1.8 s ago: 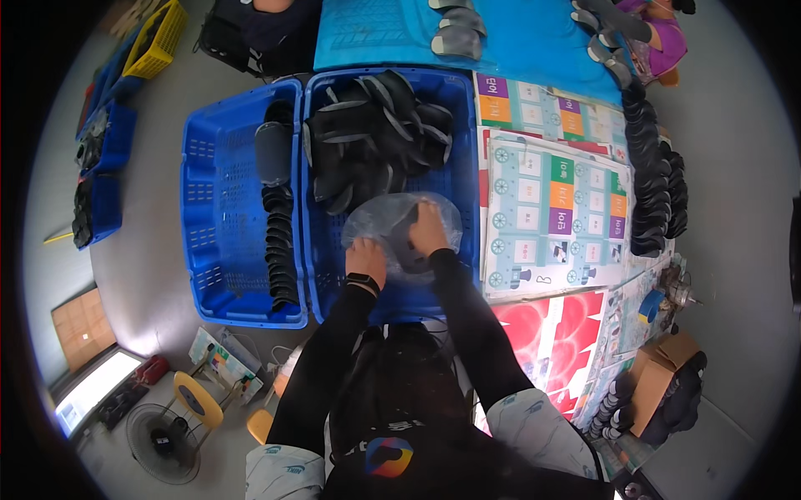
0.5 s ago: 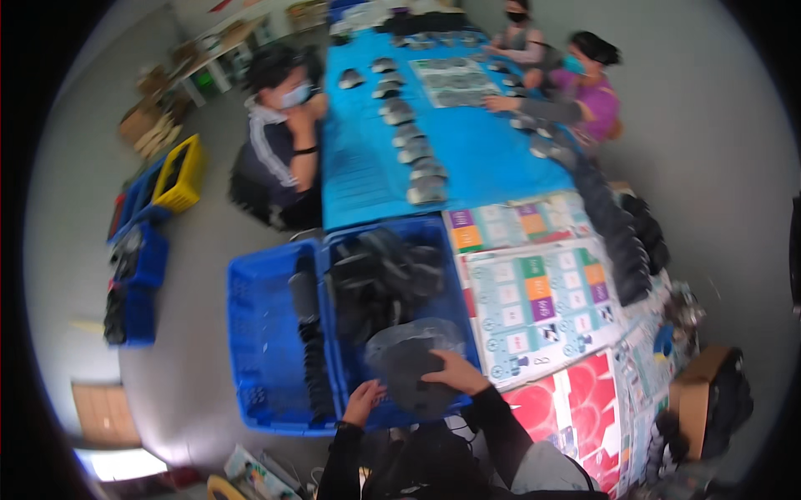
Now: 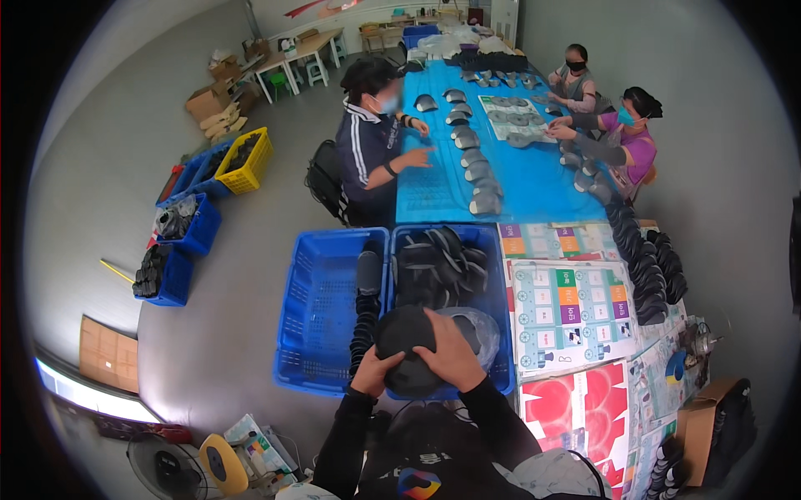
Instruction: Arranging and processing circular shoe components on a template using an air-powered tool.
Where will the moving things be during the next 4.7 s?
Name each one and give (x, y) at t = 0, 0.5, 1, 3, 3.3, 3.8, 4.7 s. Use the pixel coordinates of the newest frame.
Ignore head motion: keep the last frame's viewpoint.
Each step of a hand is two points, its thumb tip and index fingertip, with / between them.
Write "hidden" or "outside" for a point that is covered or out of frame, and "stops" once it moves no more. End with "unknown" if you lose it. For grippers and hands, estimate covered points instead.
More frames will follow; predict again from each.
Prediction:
stack of dark gray fabric discs: (408, 349) (298, 386) (329, 418) (427, 395) (423, 390) (440, 405) (461, 402)
dark gray fabric disc: hidden hidden hidden (503, 391) (548, 405) (547, 398) (551, 398)
left hand: (402, 355)/(402, 339) (293, 396)/(289, 378) (320, 424)/(321, 407) (420, 389)/(427, 379) (416, 384)/(420, 377) (435, 399)/(438, 390) (457, 394)/(462, 388)
right hand: (421, 343)/(431, 313) (408, 392)/(331, 346) outside/(401, 433) (515, 401)/(512, 399) (553, 416)/(552, 412) (552, 407)/(552, 410) (542, 462)/(543, 460)

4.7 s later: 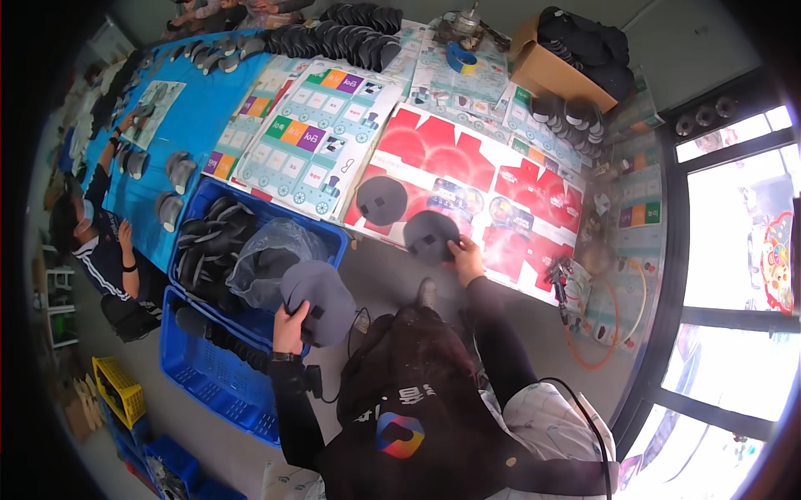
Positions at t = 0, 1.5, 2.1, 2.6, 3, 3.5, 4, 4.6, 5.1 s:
stack of dark gray fabric discs: (318, 301) (370, 281) (369, 285) (398, 270) (427, 249) (403, 265) (416, 261) (401, 237) (326, 264)
dark gray fabric disc: (431, 236) (432, 216) stops
dark gray fabric disc: hidden (441, 249) (472, 238) (479, 233) stops
dark gray fabric disc: hidden hidden hidden hidden (450, 263) (518, 258) (514, 252) (520, 255) (520, 255)
left hand: (305, 303)/(305, 293) (348, 275)/(351, 276) (349, 277)/(352, 274) (382, 261)/(382, 258) (407, 246)/(409, 247) (383, 253)/(387, 249) (401, 246)/(405, 243) (393, 256)/(387, 235) (318, 273)/(316, 255)
right hand: (446, 240)/(448, 237) (462, 251)/(459, 251) (491, 242)/(488, 241) (479, 245)/(487, 240) (464, 264)/(468, 266) (529, 265)/(527, 261) (526, 259)/(528, 258) (425, 225)/(428, 222) (428, 160)/(426, 159)

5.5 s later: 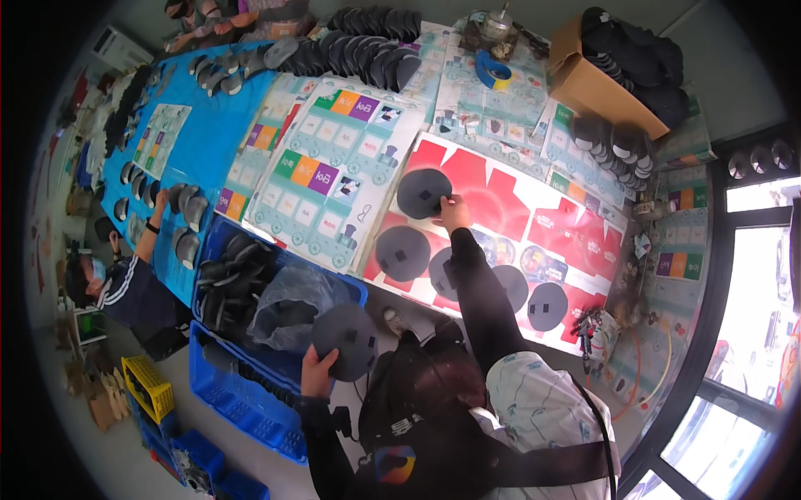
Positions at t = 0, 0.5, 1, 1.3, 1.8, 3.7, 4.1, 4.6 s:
stack of dark gray fabric discs: (344, 341) (397, 299) (418, 295) (396, 305) (395, 309) hidden hidden hidden
dark gray fabric disc: hidden hidden hidden hidden hidden (454, 310) (469, 302) (569, 255)
left hand: (337, 350)/(334, 334) (380, 302)/(375, 294) (400, 300)/(397, 293) (384, 307)/(381, 300) (384, 310)/(381, 303) (433, 305)/(432, 295) (448, 294)/(447, 284) (435, 290)/(436, 277)
right hand: (445, 196)/(448, 194) (431, 264)/(432, 261) (440, 273)/(438, 267) (486, 222)/(482, 218) (484, 215)/(489, 209) (528, 228)/(535, 222) (497, 276)/(485, 262) (567, 262)/(566, 260)

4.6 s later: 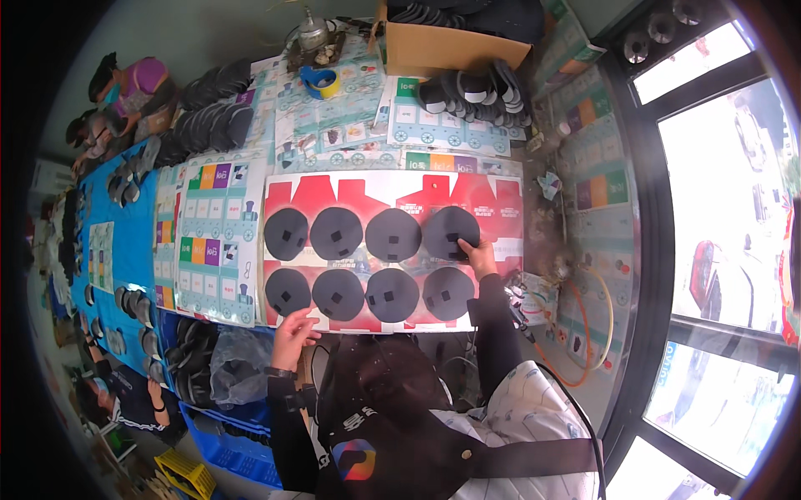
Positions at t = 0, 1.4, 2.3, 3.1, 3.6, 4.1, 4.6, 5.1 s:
dark gray fabric disc: hidden hidden (224, 373) (503, 208) (494, 205) stops
left hand: (309, 323)/(309, 310) (244, 364)/(240, 363) (241, 375)/(240, 367) (267, 368)/(257, 358) (223, 422)/(203, 437) (284, 374)/(284, 364) (342, 395)/(334, 389) (329, 411)/(323, 401)
right hand: (459, 239)/(459, 236) (450, 291)/(449, 292) (353, 364)/(355, 350) (506, 215)/(509, 212) (514, 215)/(521, 201) (425, 227)/(405, 196) (283, 445)/(273, 430) (279, 433)/(271, 413)

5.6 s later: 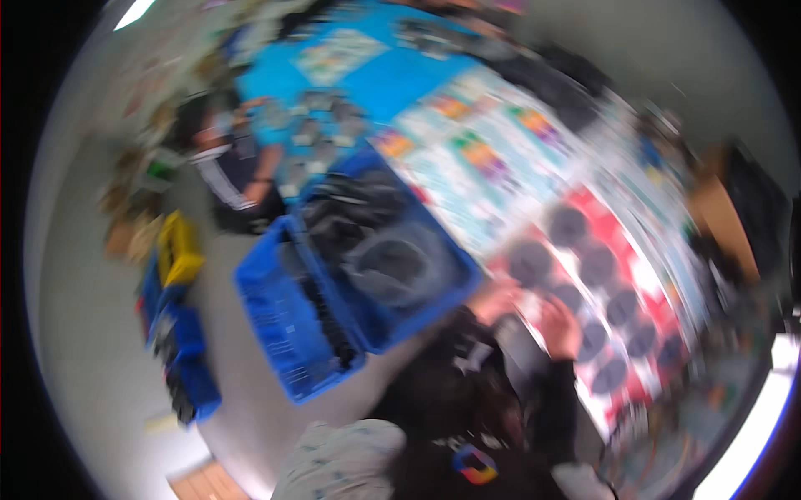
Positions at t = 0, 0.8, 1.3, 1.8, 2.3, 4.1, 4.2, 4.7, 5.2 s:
spray gun with hoses: (625, 419) (625, 419) (625, 419) (625, 419) (625, 419) (626, 402) (623, 408) (630, 412) (632, 410)
left hand: (510, 301)/(518, 286) (538, 285)/(543, 288) (596, 335)/(598, 334) (616, 292)/(616, 293) (583, 229)/(591, 226) (423, 348)/(435, 348) (431, 348)/(441, 348) (533, 345)/(537, 336) (544, 351)/(546, 347)
right hand: (565, 312)/(551, 297) (564, 333)/(556, 329) (626, 382)/(620, 369) (665, 350)/(661, 336) (676, 369)/(675, 358) (621, 408)/(617, 405) (619, 410)/(615, 407) (619, 418)/(622, 410) (628, 410)/(626, 406)

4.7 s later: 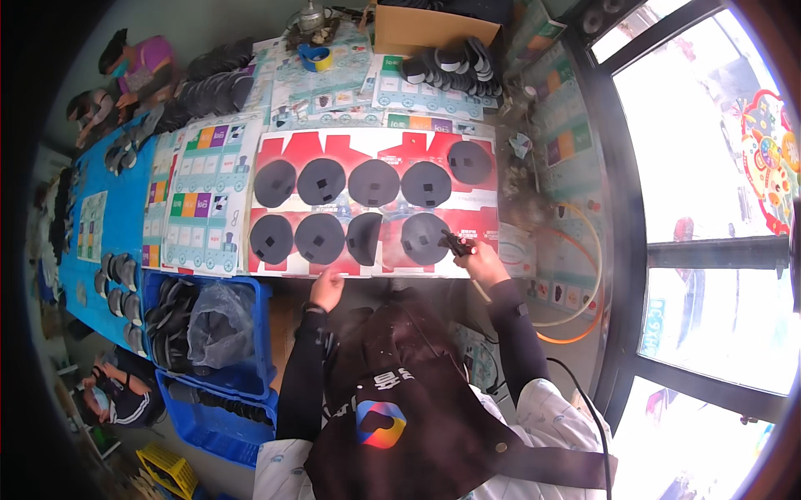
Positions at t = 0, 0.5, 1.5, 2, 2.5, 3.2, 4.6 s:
spray gun with hoses: (458, 246) (460, 243) (467, 247) (460, 253) (450, 262) (462, 253) (406, 232)
left hand: (340, 281)/(336, 271) (345, 278)/(349, 272) (270, 353)/(275, 349) (277, 355)/(285, 350) (283, 361)/(289, 356) (280, 373)/(284, 368) (293, 392)/(296, 387)
right hand: (459, 259)/(459, 249) (462, 245)/(459, 243) (471, 249)/(469, 245) (466, 266)/(462, 259) (459, 266)/(457, 264) (463, 266)/(465, 256) (411, 238)/(414, 238)

